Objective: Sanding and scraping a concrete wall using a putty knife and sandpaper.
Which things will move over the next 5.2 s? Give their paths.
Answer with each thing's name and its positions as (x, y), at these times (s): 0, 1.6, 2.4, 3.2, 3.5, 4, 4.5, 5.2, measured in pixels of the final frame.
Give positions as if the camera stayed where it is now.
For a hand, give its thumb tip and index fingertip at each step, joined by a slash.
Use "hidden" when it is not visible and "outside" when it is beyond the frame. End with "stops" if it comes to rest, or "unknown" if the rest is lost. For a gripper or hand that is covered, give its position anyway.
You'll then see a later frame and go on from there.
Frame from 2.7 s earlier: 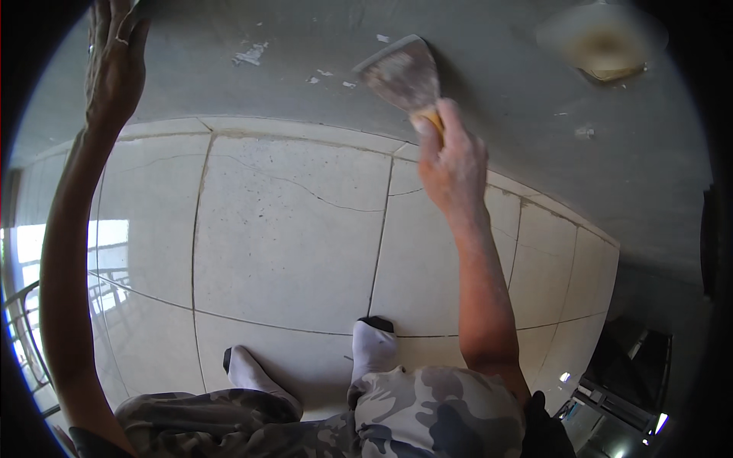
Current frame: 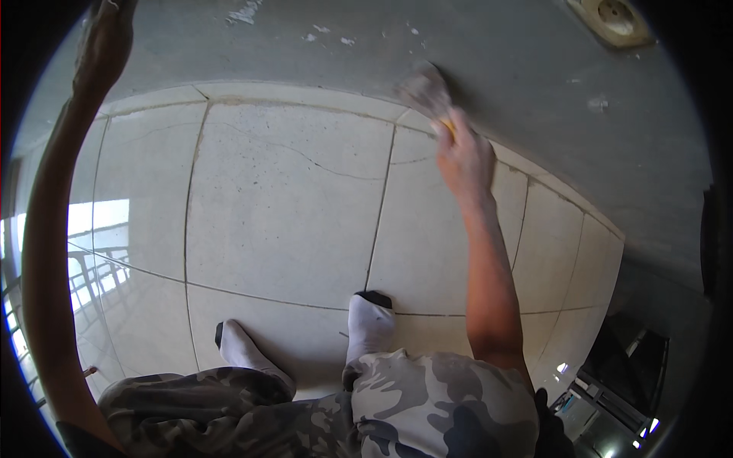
putty knife with yellow handle: (435, 105) (329, 86) (476, 95) (477, 113) (470, 109) (470, 105) (449, 156) (447, 114)
right hand: (439, 124)/(450, 121) (341, 103)/(349, 98) (471, 112)/(478, 121) (472, 121)/(477, 131) (465, 122)/(473, 138) (467, 117)/(470, 130) (443, 166)/(471, 161) (443, 120)/(455, 117)

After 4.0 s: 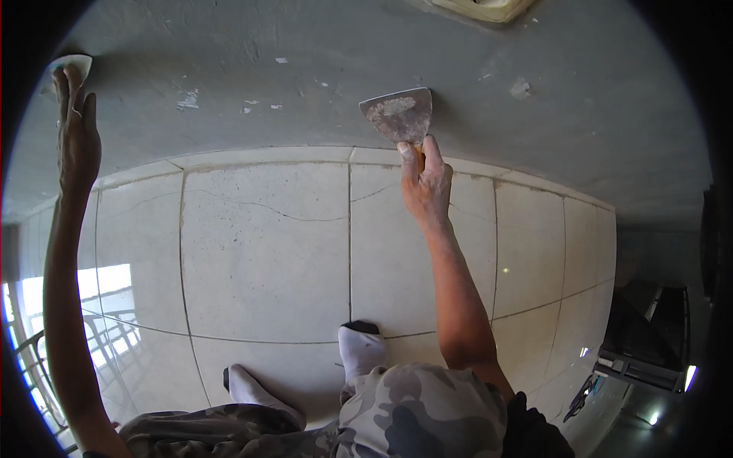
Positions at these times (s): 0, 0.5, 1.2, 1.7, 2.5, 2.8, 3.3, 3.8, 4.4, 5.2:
putty knife with yellow handle: (405, 128) (402, 180) (388, 142) (396, 139) (449, 141) (416, 142) (452, 156) (509, 144) (588, 130) (577, 96)
sandpaper sheet with white and blue backing: (71, 70) (63, 74) (62, 75) (60, 77) (64, 70) (66, 75) (64, 81) (61, 84) (67, 87) (67, 92)
left hand: (85, 93)/(80, 65) (78, 95)/(67, 69) (78, 97)/(66, 71) (79, 96)/(69, 70) (81, 93)/(69, 66) (80, 97)/(74, 70) (80, 104)/(73, 77) (77, 105)/(64, 80) (86, 104)/(70, 76) (87, 111)/(69, 81)
right hand: (403, 141)/(413, 152) (395, 192)/(427, 179) (381, 150)/(399, 141) (396, 139)/(414, 136) (454, 138)/(455, 138) (430, 141)/(408, 134) (472, 152)/(454, 143) (514, 140)/(516, 136) (584, 139)/(611, 131) (559, 105)/(590, 81)

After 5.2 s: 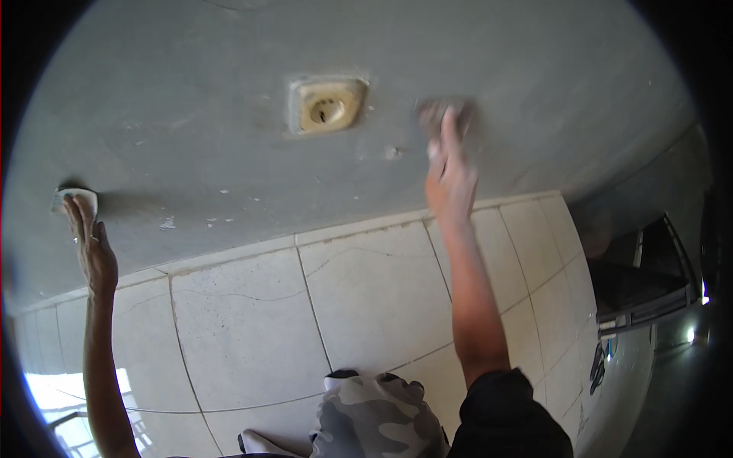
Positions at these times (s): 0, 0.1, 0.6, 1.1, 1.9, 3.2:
putty knife with yellow handle: (446, 131) (433, 169) (399, 154) (422, 89) (367, 132) hidden
sandpaper sheet with white and blue backing: (76, 204) (84, 197) (143, 142) (129, 146) (143, 146) (168, 143)
left hand: (93, 222)/(77, 195) (100, 215)/(83, 187) (167, 171)/(157, 128) (157, 174)/(147, 131) (166, 178)/(161, 132) (179, 178)/(172, 130)
right hand: (434, 146)/(451, 113) (421, 174)/(432, 144) (381, 167)/(401, 132) (400, 115)/(419, 75) (357, 157)/(374, 115) unknown

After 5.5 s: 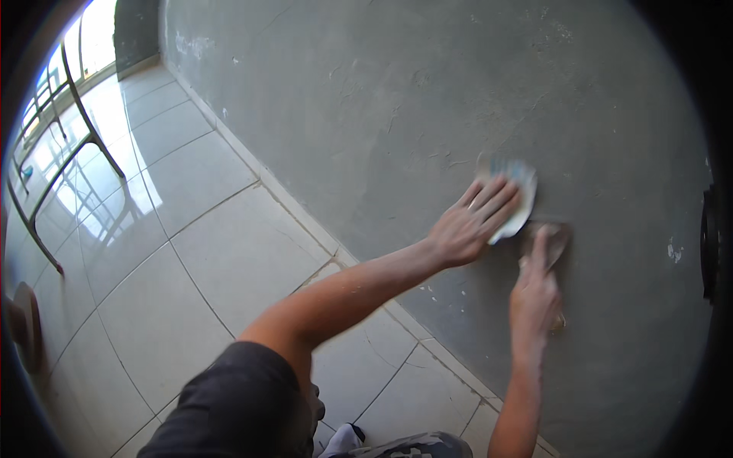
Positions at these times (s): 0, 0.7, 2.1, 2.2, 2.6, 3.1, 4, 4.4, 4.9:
putty knife with yellow handle: (544, 254) (499, 239) (412, 275) (427, 287) (421, 287) (418, 287) stops
sandpaper sheet with white and blue backing: (508, 195) (393, 151) hidden hidden hidden hidden hidden hidden hidden
left hand: (493, 223)/(521, 196) (400, 177)/(390, 145) (357, 148)/(345, 124) (363, 148)/(353, 124) (363, 148)/(351, 123) (359, 148)/(348, 123) (355, 148)/(345, 122) (357, 146)/(345, 118) (354, 141)/(339, 114)
right hand: (529, 260)/(546, 226) (494, 251)/(491, 218) (420, 294)/(407, 265) (435, 307)/(424, 280) (424, 305)/(416, 277) (423, 306)/(412, 277) (417, 298)/(415, 288) stops

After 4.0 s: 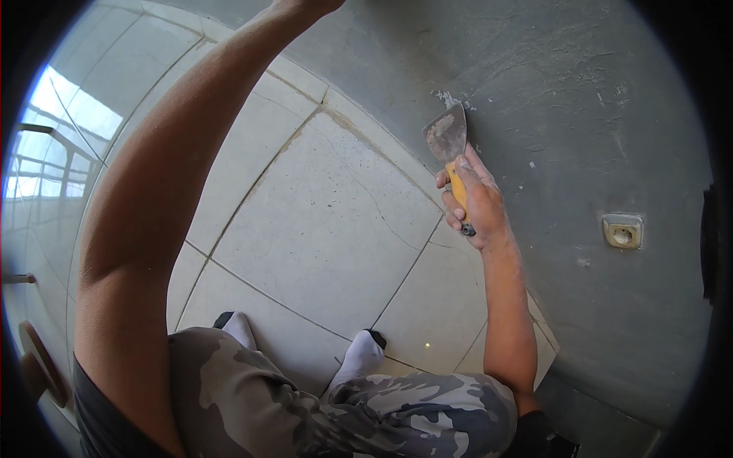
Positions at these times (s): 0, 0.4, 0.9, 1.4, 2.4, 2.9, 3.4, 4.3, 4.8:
putty knife with yellow handle: (450, 153) (454, 151) (454, 146) (457, 145) (425, 117) (414, 113) (491, 204) (463, 178) (454, 167)
sandpaper sheet with white and blue backing: hidden hidden hidden hidden hidden hidden (370, 35) (388, 82) (391, 87)
left hand: outside outside outside outside outside outside (404, 57)/(382, 15) (410, 110)/(405, 71) (411, 116)/(408, 77)
right hand: (460, 160)/(451, 143) (463, 156)/(453, 145) (463, 153)/(450, 141) (467, 152)/(458, 142) (432, 124)/(422, 115) (423, 118)/(408, 108) (499, 209)/(488, 214) (472, 189)/(462, 202) (463, 175)/(451, 185)

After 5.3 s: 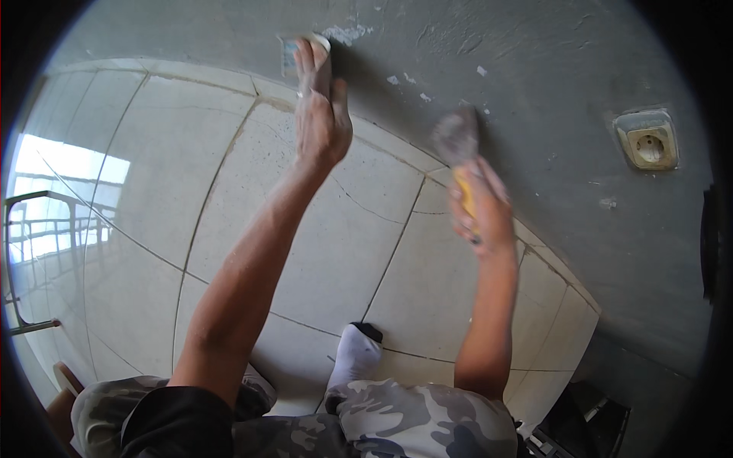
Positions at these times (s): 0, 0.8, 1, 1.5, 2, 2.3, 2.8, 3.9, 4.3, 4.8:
putty knife with yellow handle: (460, 156) (400, 122) (494, 187) (494, 188) (453, 123) (526, 200) (534, 174) (572, 216) (562, 220) (532, 202)
sandpaper sheet with white and blue backing: (306, 57) (276, 48) (282, 48) (301, 55) (282, 43) (269, 32) (262, 34) (304, 60) stops
left hand: (339, 78)/(317, 39) (311, 54)/(288, 38) (320, 56)/(282, 39) (336, 65)/(308, 45) (331, 45)/(293, 32) (299, 36)/(269, 17) (295, 40)/(278, 35) (333, 73)/(311, 52) (339, 75)/(312, 54) (331, 74)/(305, 54)
right hand: (471, 164)/(461, 172) (408, 129)/(391, 132) (503, 195)/(489, 195) (503, 197)/(493, 204) (464, 132)/(450, 149) (533, 212)/(521, 212) (547, 191)/(536, 201) (583, 224)/(568, 225) (572, 226)/(560, 219) (546, 216)/(539, 209)

